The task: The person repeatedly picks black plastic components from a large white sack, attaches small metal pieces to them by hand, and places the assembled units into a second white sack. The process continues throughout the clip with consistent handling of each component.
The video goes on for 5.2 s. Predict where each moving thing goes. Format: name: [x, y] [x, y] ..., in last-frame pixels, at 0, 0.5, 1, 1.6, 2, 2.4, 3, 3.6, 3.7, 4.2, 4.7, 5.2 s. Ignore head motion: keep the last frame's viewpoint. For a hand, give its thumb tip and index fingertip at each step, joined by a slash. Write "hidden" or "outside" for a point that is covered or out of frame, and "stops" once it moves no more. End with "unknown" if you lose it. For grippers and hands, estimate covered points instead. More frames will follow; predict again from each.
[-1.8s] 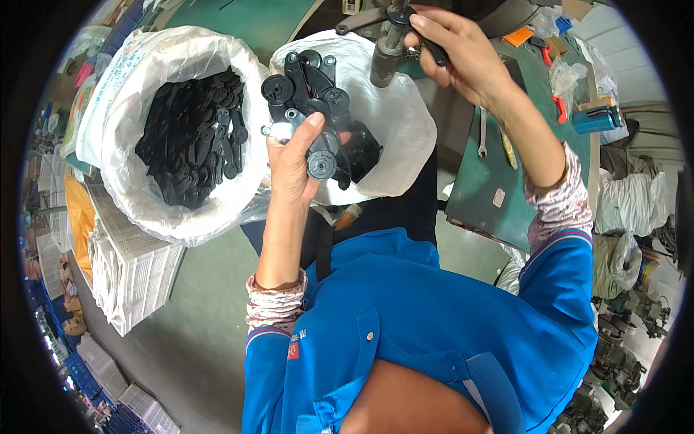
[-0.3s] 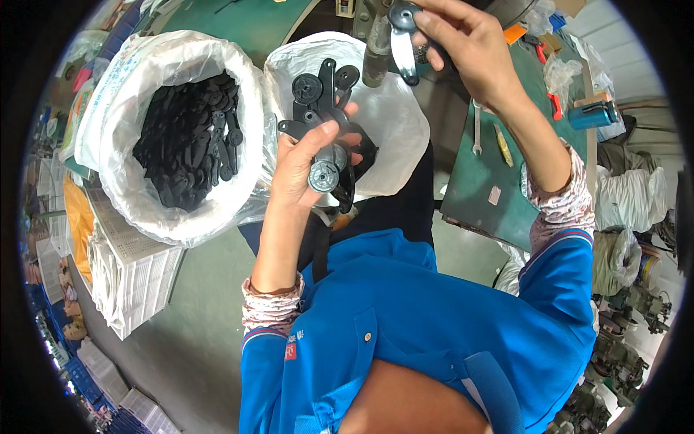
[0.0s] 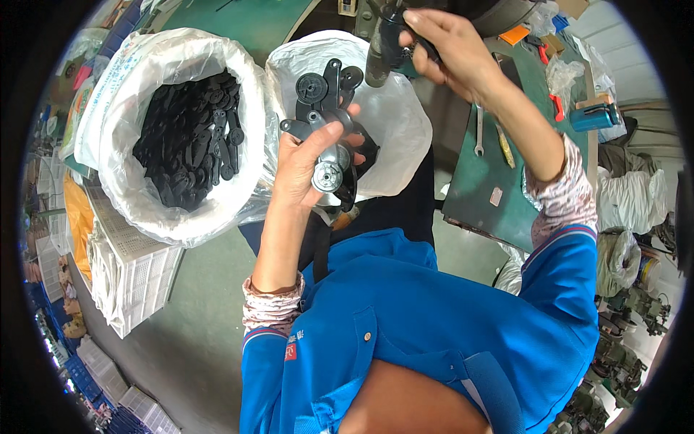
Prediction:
bunch of black plastic arms: [327, 127] [325, 133] [333, 158] [313, 122] [327, 124] [331, 131] [353, 147] [348, 140] [352, 138] [347, 133] [332, 116] [333, 113]
black plastic hinge: hidden [376, 103] [400, 96] [396, 12] [384, 29] hidden hidden hidden hidden hidden hidden hidden
black plastic hinge: hidden hidden hidden hidden hidden [400, 103] [411, 13] [387, 16] [387, 16] [387, 16] hidden hidden
left hand: [338, 125]/[343, 105] [336, 129]/[333, 99] [320, 138]/[360, 112] [311, 102]/[319, 86] [329, 99]/[327, 87] [338, 105]/[337, 95] [347, 112]/[361, 109] [349, 108]/[355, 109] [346, 107]/[357, 111] [337, 108]/[350, 108] [328, 110]/[340, 95] [331, 108]/[339, 98]
right hand: [407, 22]/[399, 38] [391, 124]/[396, 115] [409, 90]/[383, 78] outside [369, 136]/[364, 116] [407, 95]/[389, 96] outside [387, 140]/[365, 125] [386, 141]/[361, 136] [385, 190]/[354, 187] outside outside/[387, 7]

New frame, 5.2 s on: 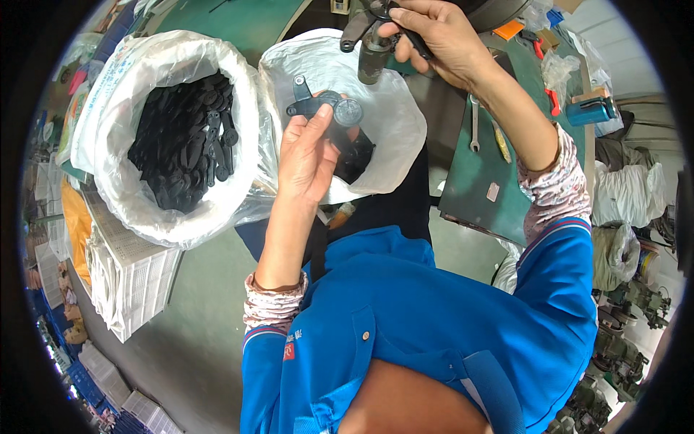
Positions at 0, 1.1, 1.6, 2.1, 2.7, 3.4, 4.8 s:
black plastic hinge: hidden [389, 65] [380, 18] hidden hidden hidden hidden
black plastic hinge: hidden hidden [360, 114] [381, 157] [366, 175] [357, 181] [294, 169]
left hand: [323, 107]/[331, 97] [359, 128]/[365, 104] [357, 137]/[364, 122] [243, 142]/[210, 123] [232, 163]/[210, 132] [229, 160]/[213, 129] [232, 111]/[232, 83]
right hand: outside/[378, 3] [403, 65]/[389, 42] [399, 30]/[388, 35] [404, 150]/[393, 142] [388, 170]/[376, 163] [377, 177]/[365, 174] [304, 171]/[297, 165]

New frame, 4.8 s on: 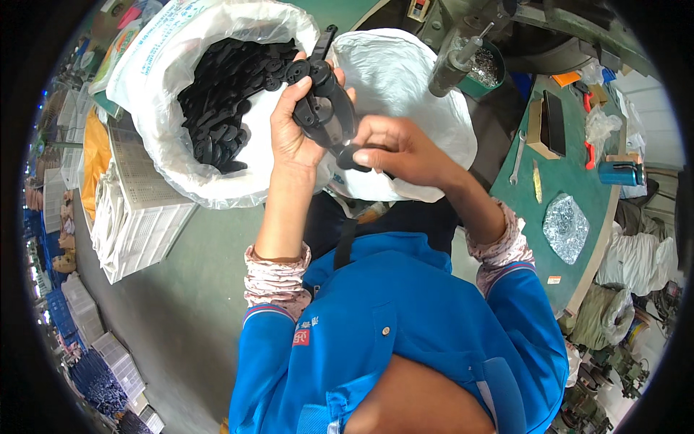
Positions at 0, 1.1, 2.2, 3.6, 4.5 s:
bunch of black plastic arms: [321, 100] [382, 116] [408, 168] [400, 152] [404, 161]
black plastic hinge: [352, 157] [474, 38] hidden hidden hidden
black plastic hinge: hidden hidden [434, 121] [465, 49] hidden
left hand: [305, 83]/[307, 56] [380, 105]/[379, 69] [420, 161]/[429, 107] [413, 140]/[415, 116] [423, 133]/[421, 116]
right hand: [362, 162]/[356, 154] [492, 15]/[478, 17] [445, 122]/[431, 119] [483, 61]/[465, 58] [445, 115]/[424, 131]

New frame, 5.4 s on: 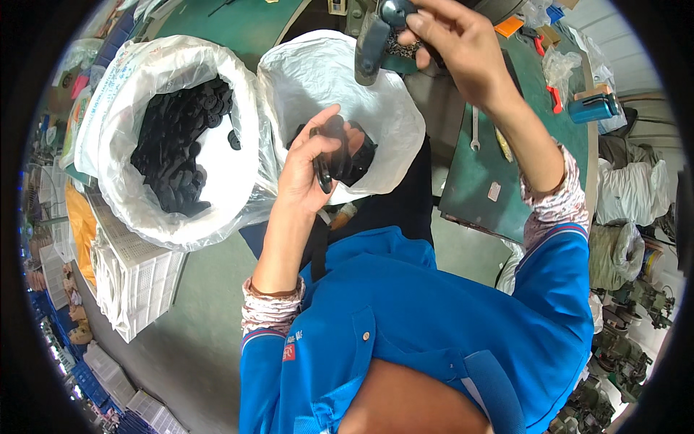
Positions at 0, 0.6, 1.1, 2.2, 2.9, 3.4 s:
bunch of black plastic arms: [329, 155] [350, 161] [334, 137] [345, 133] [312, 121] hidden
black plastic hinge: [395, 16] [371, 20] hidden hidden hidden hidden
black plastic hinge: hidden hidden hidden hidden [399, 99] [392, 49]
left hand: [334, 137]/[339, 113] [363, 138]/[351, 114] [328, 117]/[319, 114] [358, 135]/[353, 115] [333, 117]/[330, 106] [356, 127]/[361, 114]
right hand: outside [372, 112]/[366, 112] [377, 137]/[361, 108] [367, 127]/[357, 107] [402, 103]/[384, 92] [410, 48]/[394, 33]

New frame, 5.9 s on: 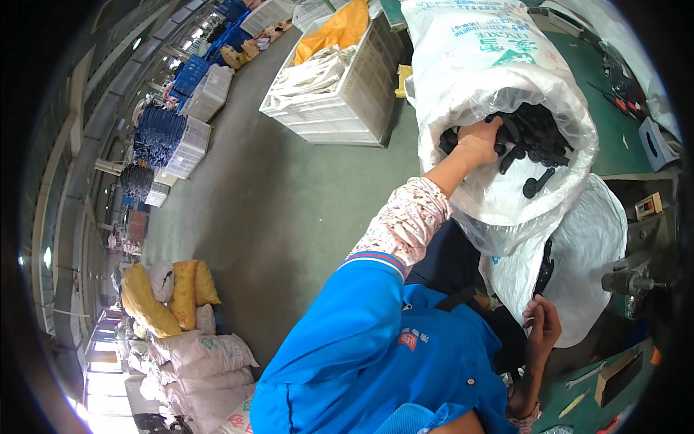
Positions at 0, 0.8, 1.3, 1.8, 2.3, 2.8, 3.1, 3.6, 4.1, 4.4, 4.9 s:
bunch of black plastic arms: [501, 136] [489, 137] [504, 167] [525, 192] [571, 270] [583, 255] [585, 246] [577, 245] [578, 283] [580, 273] [582, 256]
black plastic hinge: hidden hidden [550, 159] [588, 230] [618, 324] [661, 276] [655, 280] hidden hidden hidden hidden
black plastic hinge: hidden hidden hidden hidden hidden hidden hidden [601, 309] [605, 290] [659, 287] [650, 279]
left hand: [494, 155]/[499, 128] [487, 122]/[491, 119] [505, 170]/[517, 142] [516, 185]/[539, 166] [575, 256]/[600, 252] [589, 250]/[601, 234] [595, 239]/[600, 238] [589, 247]/[597, 240] [587, 299]/[600, 282] [596, 268]/[604, 254] [591, 250]/[601, 235]
right hand: [539, 308]/[536, 299] [529, 312]/[529, 300] [540, 183]/[539, 161] [584, 246]/[589, 233] [618, 330]/[630, 312] [671, 273]/[665, 267] [620, 313]/[622, 296] [604, 318]/[610, 315] [608, 299]/[612, 284] unknown

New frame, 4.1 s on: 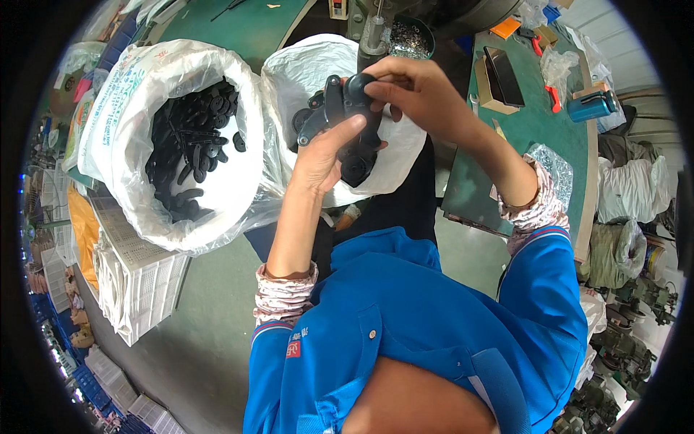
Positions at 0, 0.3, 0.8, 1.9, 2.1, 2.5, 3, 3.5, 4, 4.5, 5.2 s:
bunch of black plastic arms: [339, 125] [330, 119] [317, 110] [319, 108] [320, 108] [324, 110] [320, 111] [325, 114] [335, 121] [335, 125] [326, 119]
black plastic hinge: [361, 90] [394, 10] [380, 22] hidden hidden hidden hidden hidden hidden hidden hidden
black plastic hinge: hidden hidden hidden [388, 19] [375, 6] [374, 11] [371, 17] hidden hidden hidden hidden
black plastic hinge: hidden hidden hidden hidden hidden hidden hidden [377, 138] [387, 96] [398, 52] [382, 18]
left hand: [358, 118]/[357, 92] [328, 100]/[328, 81] [311, 99]/[309, 79] [302, 100]/[316, 79] [298, 97]/[317, 79] [301, 96]/[319, 82] [301, 97]/[310, 82] [316, 96]/[325, 88] [323, 104]/[346, 103] [323, 104]/[337, 100] [315, 106]/[335, 99]
right hand: [371, 90]/[359, 79] outside [378, 130]/[370, 107] outside outside outside [388, 56]/[381, 59] [384, 159]/[363, 151] [397, 146]/[379, 142] [408, 56]/[394, 32] outside/[382, 8]

